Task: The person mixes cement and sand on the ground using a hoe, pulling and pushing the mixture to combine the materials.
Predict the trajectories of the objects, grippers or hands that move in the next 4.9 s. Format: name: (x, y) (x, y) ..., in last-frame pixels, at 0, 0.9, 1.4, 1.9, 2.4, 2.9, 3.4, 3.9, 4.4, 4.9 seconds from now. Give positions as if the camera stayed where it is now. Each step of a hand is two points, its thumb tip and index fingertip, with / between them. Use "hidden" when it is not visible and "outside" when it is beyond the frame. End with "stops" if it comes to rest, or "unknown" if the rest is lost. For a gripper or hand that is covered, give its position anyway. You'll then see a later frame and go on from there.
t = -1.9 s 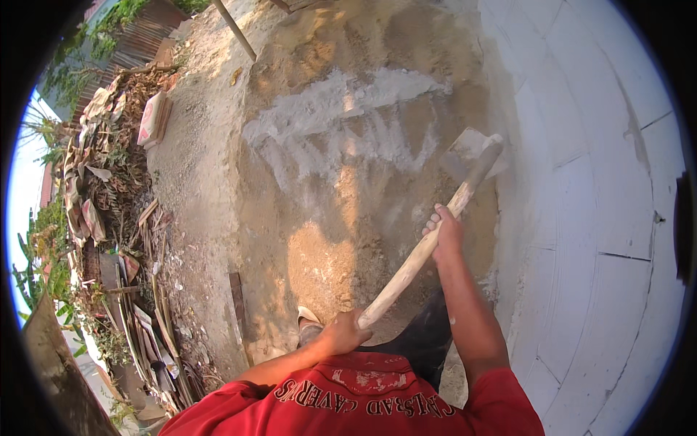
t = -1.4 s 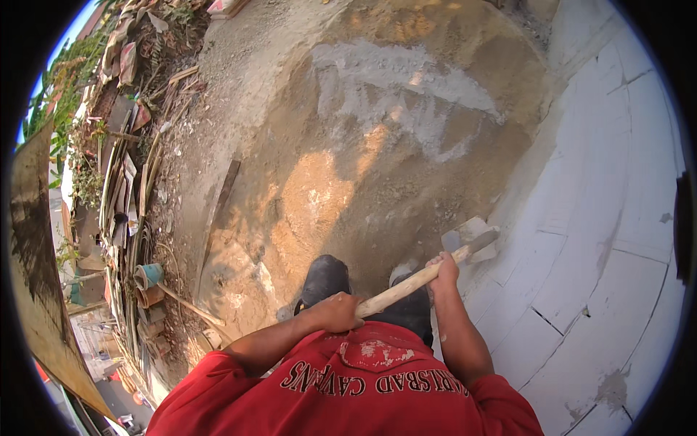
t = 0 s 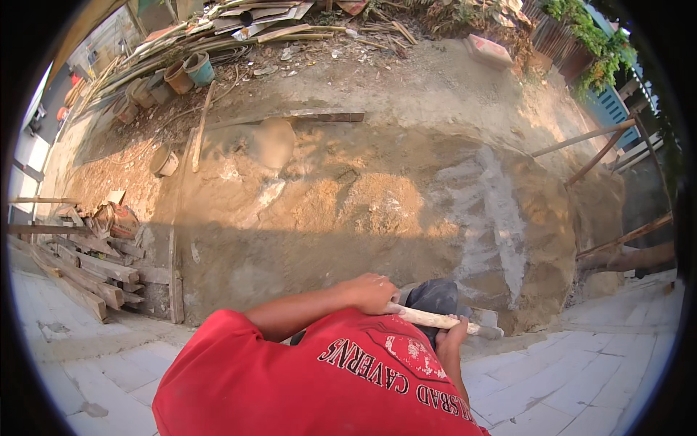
wooden-handled hoe: (441, 320) (507, 309) (524, 303) (507, 289) (454, 271) (498, 302) (457, 253) (510, 259) (445, 238) (505, 230)
left hand: (402, 312)/(393, 303) (513, 302)/(503, 293) (523, 296)/(513, 286) (480, 273)/(479, 267) (406, 242)/(404, 237) (470, 289)/(467, 288) (432, 220)/(432, 217) (465, 243)/(465, 241) (407, 216)/(400, 214) (454, 229)/(452, 227)
right hand: (464, 314)/(460, 314) (498, 307)/(492, 308) (516, 303)/(513, 304) (506, 285)/(503, 285) (452, 254)/(450, 261) (499, 300)/(496, 307) (453, 248)/(451, 248) (506, 251)/(504, 253) (440, 229)/(439, 233) (500, 223)/(498, 226)

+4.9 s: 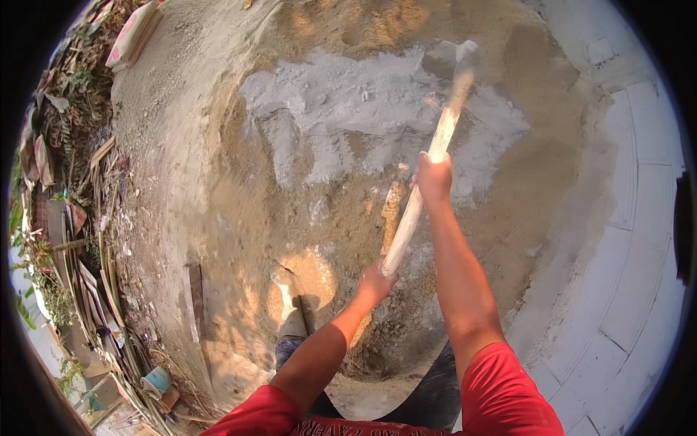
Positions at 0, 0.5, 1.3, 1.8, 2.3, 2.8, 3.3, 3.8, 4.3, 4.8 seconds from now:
wooden-handled hoe: (438, 147) (386, 288) (362, 207) (357, 306) (314, 199) (351, 315) (424, 172) (379, 334) (478, 140) (396, 298)
left hand: (395, 282)/(387, 271) (346, 392)/(338, 383) (357, 306)/(348, 298) (302, 426)/(295, 418) (342, 296)/(336, 296) (307, 421)/(300, 410) (404, 280)/(399, 274) (298, 434)/(295, 419) (448, 252)/(439, 251) (341, 399)/(333, 388)
right hand: (420, 159)/(424, 162) (367, 291)/(369, 296) (349, 206)/(351, 212) (310, 335)/(322, 332) (315, 200)/(322, 202) (314, 345)/(326, 339) (413, 170)/(418, 174) (347, 348)/(356, 346) (464, 141)/(471, 146) (382, 307)/(389, 310)

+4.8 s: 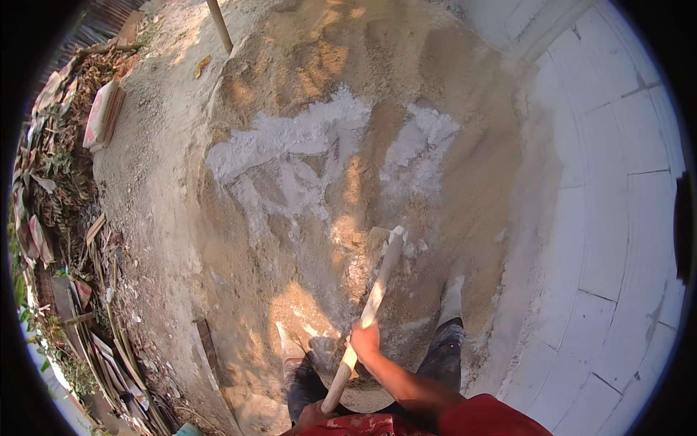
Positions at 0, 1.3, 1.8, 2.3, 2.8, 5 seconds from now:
wooden-handled hoe: (370, 311) (401, 310) (450, 191) (370, 323) (342, 165) (251, 219)
left hand: (342, 404)/(335, 396) (336, 407)/(328, 395) (431, 271)/(424, 268) (324, 412)/(320, 404) (340, 263)/(335, 258) (287, 300)/(286, 296)
right hand: (359, 320)/(366, 322) (372, 332)/(380, 331) (440, 187)/(446, 190) (349, 332)/(359, 329) (334, 167)/(340, 171) (253, 228)/(259, 231)

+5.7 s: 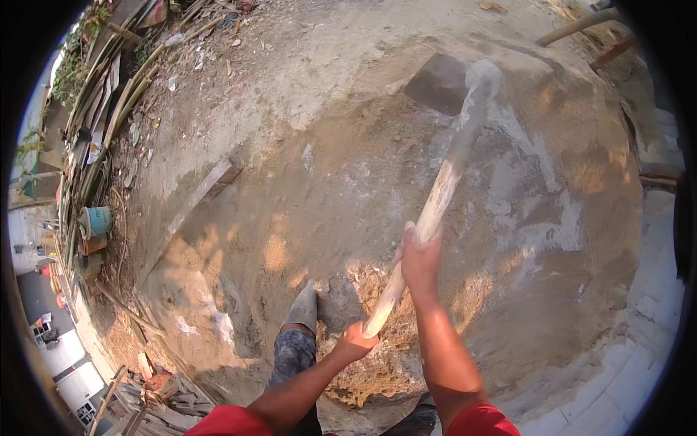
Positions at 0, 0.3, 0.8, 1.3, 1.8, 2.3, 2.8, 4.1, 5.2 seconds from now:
wooden-handled hoe: (441, 191) (404, 197) (440, 205) (571, 225) (569, 305) (554, 303) (519, 292) outside (550, 432)
left hand: (381, 338)/(377, 325) (388, 299)/(382, 294) (408, 355)/(391, 345) (564, 312)/(549, 298) (509, 370)/(512, 350) (477, 353)/(480, 339) (462, 360)/(459, 347) outside (576, 415)/(570, 421)
right hand: (412, 225)/(423, 222) (399, 193)/(410, 197) (421, 235)/(429, 229) (563, 223)/(560, 226) (561, 310)/(558, 311) (537, 305)/(535, 307) (522, 281)/(518, 284) outside (635, 326)/(634, 324)

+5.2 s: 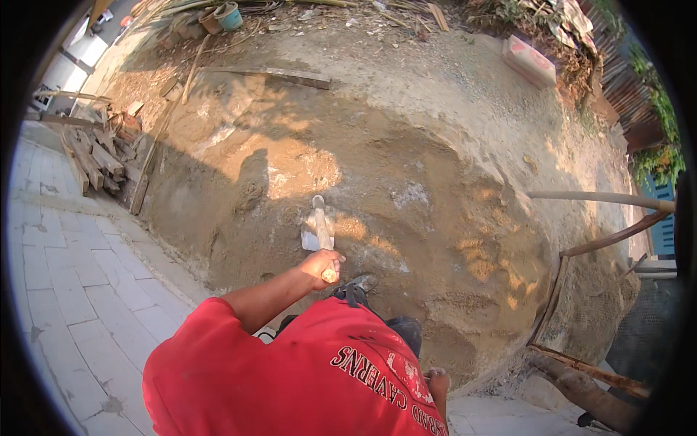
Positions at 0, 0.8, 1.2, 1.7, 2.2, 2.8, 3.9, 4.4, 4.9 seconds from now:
wooden-handled hoe: (323, 237) (354, 303) (368, 299) (379, 295) (413, 191) (298, 221) (322, 251) (322, 250) (359, 272)
left hand: (343, 260)/(337, 260) (355, 346)/(351, 346) (316, 350)/(313, 348) (305, 327)/(310, 317) (390, 255)/(384, 250) (246, 249)/(244, 249) (291, 275)/(288, 276) (246, 310)/(243, 304) (311, 290)/(313, 285)
right hand: (431, 369)/(431, 369) (384, 309)/(385, 309) (392, 285)/(375, 288) (390, 282)/(390, 286) (406, 188)/(412, 192) (299, 221)/(302, 227) (327, 251)/(335, 255) (299, 251)/(307, 254) (361, 267)/(360, 270)

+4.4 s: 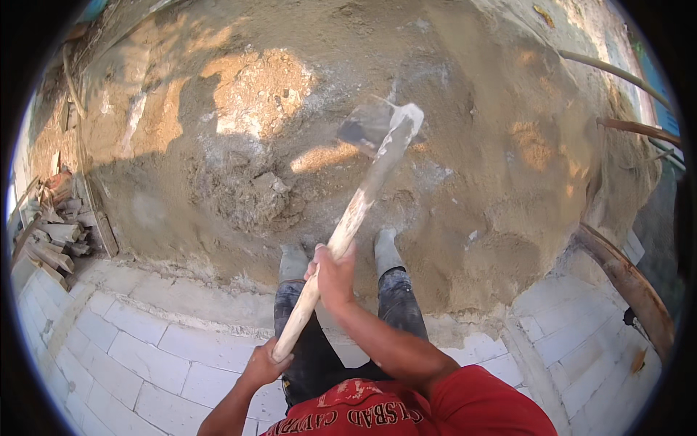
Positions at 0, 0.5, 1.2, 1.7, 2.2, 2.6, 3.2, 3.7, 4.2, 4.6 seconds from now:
wooden-handled hoe: (354, 216) (407, 203) (299, 250) (399, 206) (275, 235) (175, 270) (418, 209) (329, 250) (357, 250) (530, 240)
left hand: (294, 357)/(283, 347) (355, 261)/(353, 249) (220, 369)/(213, 354) (363, 267)/(363, 266) (231, 311)/(233, 297) (149, 390)/(144, 380) (368, 289)/(369, 280) (279, 321)/(274, 311) (269, 377)/(261, 350) (496, 356)/(476, 333)
right hand: (322, 246)/(335, 240) (404, 189)/(403, 192) (268, 261)/(274, 262) (404, 203)/(408, 207) (290, 215)/(290, 218) (168, 275)/(171, 279) (408, 207)/(417, 211) (323, 246)/(323, 248) (337, 235)/(339, 242) (511, 190)/(509, 196)

